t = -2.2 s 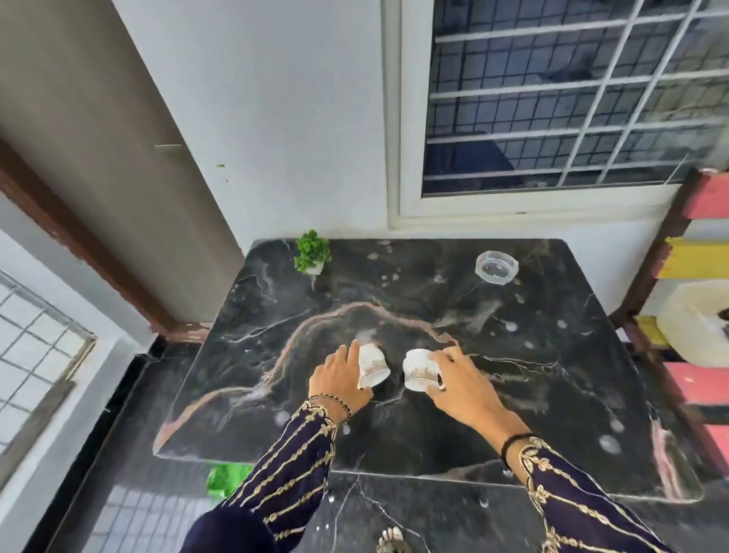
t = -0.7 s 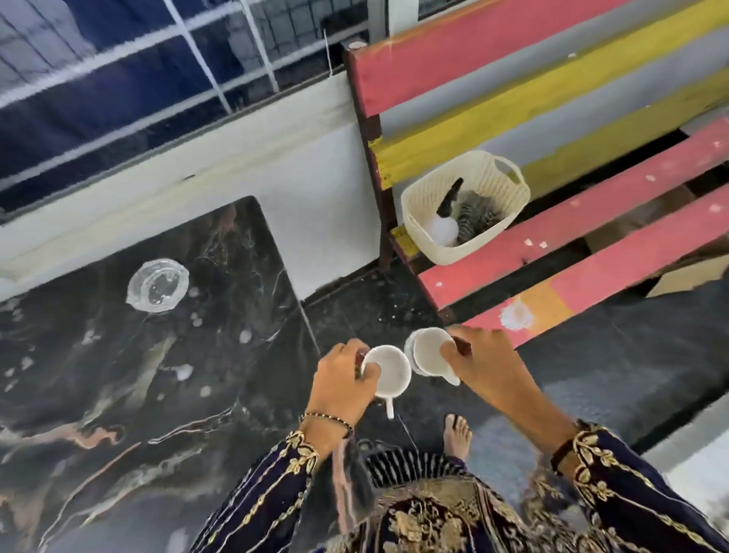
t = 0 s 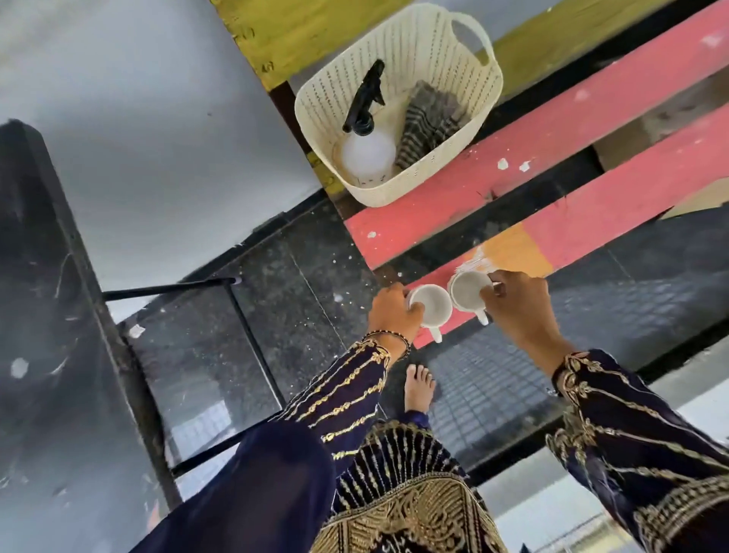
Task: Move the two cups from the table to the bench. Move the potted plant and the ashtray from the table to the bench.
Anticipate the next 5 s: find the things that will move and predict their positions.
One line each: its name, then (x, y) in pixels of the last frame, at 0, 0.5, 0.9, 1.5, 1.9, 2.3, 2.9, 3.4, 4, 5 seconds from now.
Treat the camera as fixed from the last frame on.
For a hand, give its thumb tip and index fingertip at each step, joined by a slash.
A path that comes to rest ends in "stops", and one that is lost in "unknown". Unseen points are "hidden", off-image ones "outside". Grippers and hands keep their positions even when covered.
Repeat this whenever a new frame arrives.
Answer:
small green potted plant: outside outside outside outside outside outside outside outside outside (519, 182)
clear glass ashtray: outside outside outside outside outside outside outside outside outside (547, 239)
left hand: (418, 306)/(408, 298) (419, 300)/(401, 292) (335, 290)/(316, 268) outside outside outside outside outside outside (500, 198)/(513, 177)
right hand: (483, 285)/(485, 278) (491, 277)/(496, 269) (404, 274)/(407, 271) outside outside outside outside outside outside (582, 247)/(583, 249)

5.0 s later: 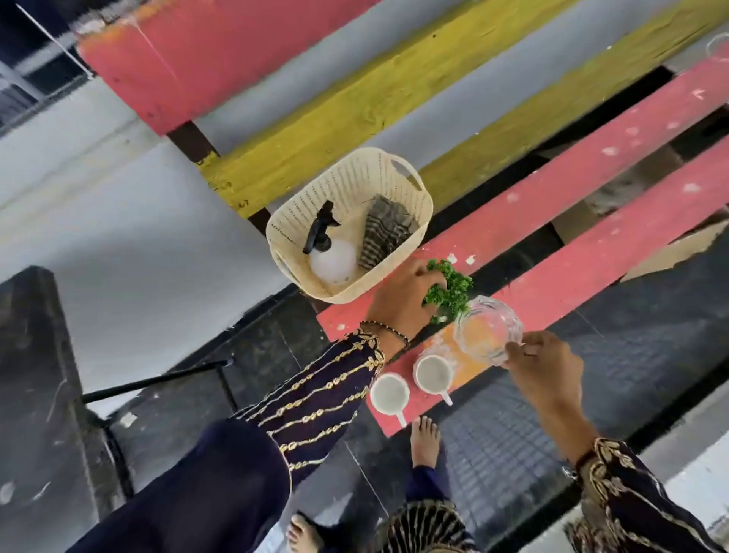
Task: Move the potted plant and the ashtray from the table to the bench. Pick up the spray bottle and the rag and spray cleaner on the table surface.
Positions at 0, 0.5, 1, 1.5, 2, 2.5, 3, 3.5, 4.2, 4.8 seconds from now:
small green potted plant: (448, 291) (478, 230) (483, 227) (473, 227) (473, 227) (473, 227) (473, 227) (473, 227) hidden hidden
clear glass ashtray: (487, 331) (532, 309) (528, 309) (531, 300) (531, 300) (531, 300) (531, 300) hidden hidden hidden
white spray bottle with black nozzle: (330, 252) (330, 252) (330, 252) (330, 252) (335, 237) (371, 221) (382, 219) (316, 226) outside outside
checked rag: (386, 230) (386, 230) (386, 230) (386, 230) (386, 230) (386, 230) (377, 257) (251, 251) hidden outside
left hand: (432, 306)/(441, 288) (463, 246)/(475, 232) (474, 241)/(483, 223) (445, 229)/(456, 206) (304, 230)/(303, 221) (319, 214)/(321, 214) (364, 239)/(356, 249) (211, 234)/(222, 211) unknown
right hand: (511, 342)/(515, 342) (556, 325)/(558, 340) (547, 319)/(555, 322) (489, 293)/(501, 281) (319, 258)/(346, 213) (352, 217)/(370, 186) (364, 205)/(388, 160) (238, 212)/(284, 166) unknown

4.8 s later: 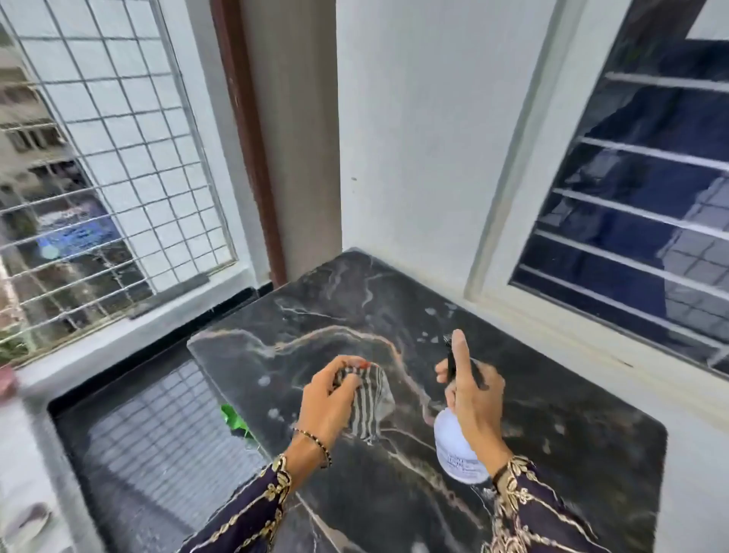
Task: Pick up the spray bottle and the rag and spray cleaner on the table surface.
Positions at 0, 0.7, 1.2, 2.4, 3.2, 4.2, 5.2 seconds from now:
white spray bottle with black nozzle: (459, 439) (405, 344) (387, 366) (459, 465) (491, 399) (547, 542) outside
checked rag: (368, 400) (277, 287) (232, 292) (294, 347) (363, 305) (351, 358) (300, 468)
left hand: (354, 378)/(372, 368) (276, 289)/(287, 280) (234, 296)/(242, 285) (291, 334)/(301, 324) (359, 303)/(369, 294) (345, 344)/(357, 335) (303, 440)/(319, 429)
right hand: (460, 332)/(442, 376) (380, 255)/(397, 287) (343, 280)/(359, 315) (414, 349)/(423, 392) (480, 294)/(486, 327) (544, 396)/(536, 440) outside

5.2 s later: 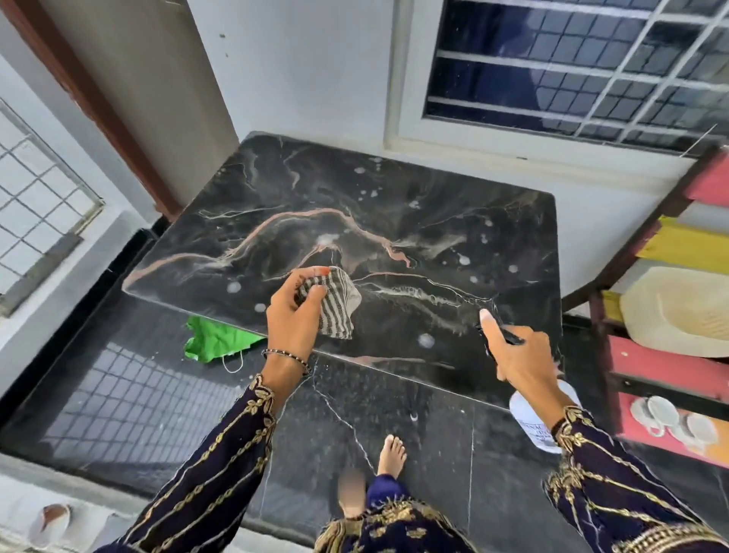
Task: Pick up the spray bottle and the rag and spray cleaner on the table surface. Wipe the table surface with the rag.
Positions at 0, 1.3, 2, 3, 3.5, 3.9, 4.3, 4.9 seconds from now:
white spray bottle with black nozzle: (538, 415) (648, 291) (644, 234) outside (695, 285) (680, 297) (692, 296) outside
checked rag: (334, 302) (521, 230) (542, 211) (654, 221) (652, 235) (634, 243) (640, 238) (574, 233)
left hand: (319, 289)/(330, 275) (504, 218)/(515, 207) (526, 202)/(536, 191) (651, 211)/(650, 199) (651, 226)/(652, 216) (634, 235)/(630, 224) (636, 230)/(648, 218) (550, 203)/(573, 199)
right hand: (484, 310)/(490, 348) (583, 229)/(578, 269) (598, 184)/(584, 227) (706, 222)/(701, 247) (678, 273)/(697, 279) (665, 292)/(684, 295) (689, 297)/(708, 296) (583, 246)/(592, 225)

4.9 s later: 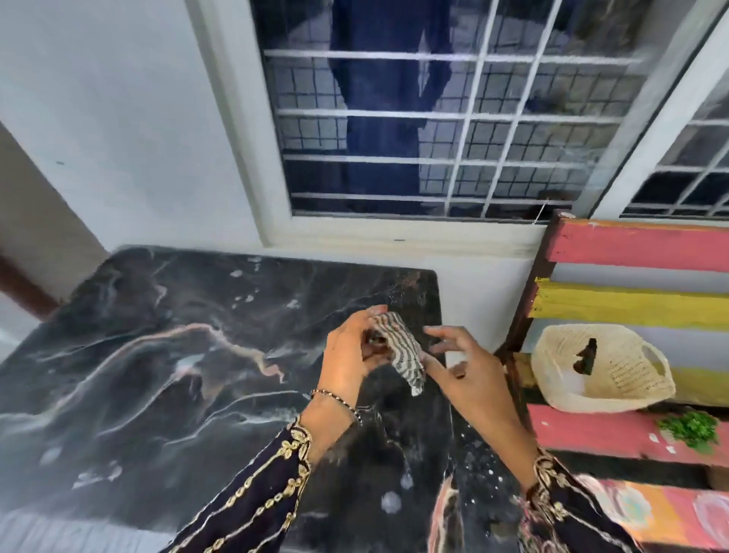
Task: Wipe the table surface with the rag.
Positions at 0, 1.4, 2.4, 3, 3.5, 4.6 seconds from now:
checked rag: (400, 350) (81, 371) outside outside outside (6, 421)
left hand: (370, 319)/(392, 312) (58, 363)/(75, 363) outside outside outside outside
right hand: (419, 358)/(425, 333) (80, 299)/(96, 314) outside outside (2, 418)/(28, 419) outside

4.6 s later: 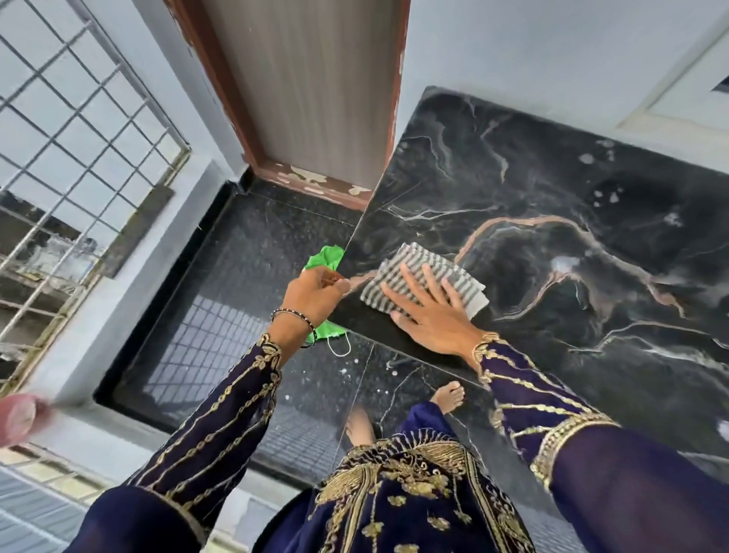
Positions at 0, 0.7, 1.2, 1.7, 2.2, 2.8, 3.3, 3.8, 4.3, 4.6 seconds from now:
checked rag: (424, 285) (449, 297) (388, 280) (429, 147) (453, 113) (458, 171) (446, 314) (486, 274) (502, 140) (528, 134)
left hand: (347, 278)/(341, 281) (372, 295)/(367, 301) (346, 287)/(345, 282) (430, 199)/(415, 156) (426, 205)/(414, 151) (431, 205)/(408, 156) (417, 265)/(379, 236) (440, 271)/(435, 240) (484, 234)/(445, 173) (485, 236)/(444, 176)
right hand: (395, 310)/(383, 282) (418, 324)/(407, 294) (358, 296)/(337, 274) (410, 150)/(397, 130) (433, 114)/(423, 94) (428, 174)/(421, 150) (411, 333)/(393, 308) (458, 283)/(440, 258) (483, 140)/(474, 121) (509, 135)/(499, 115)

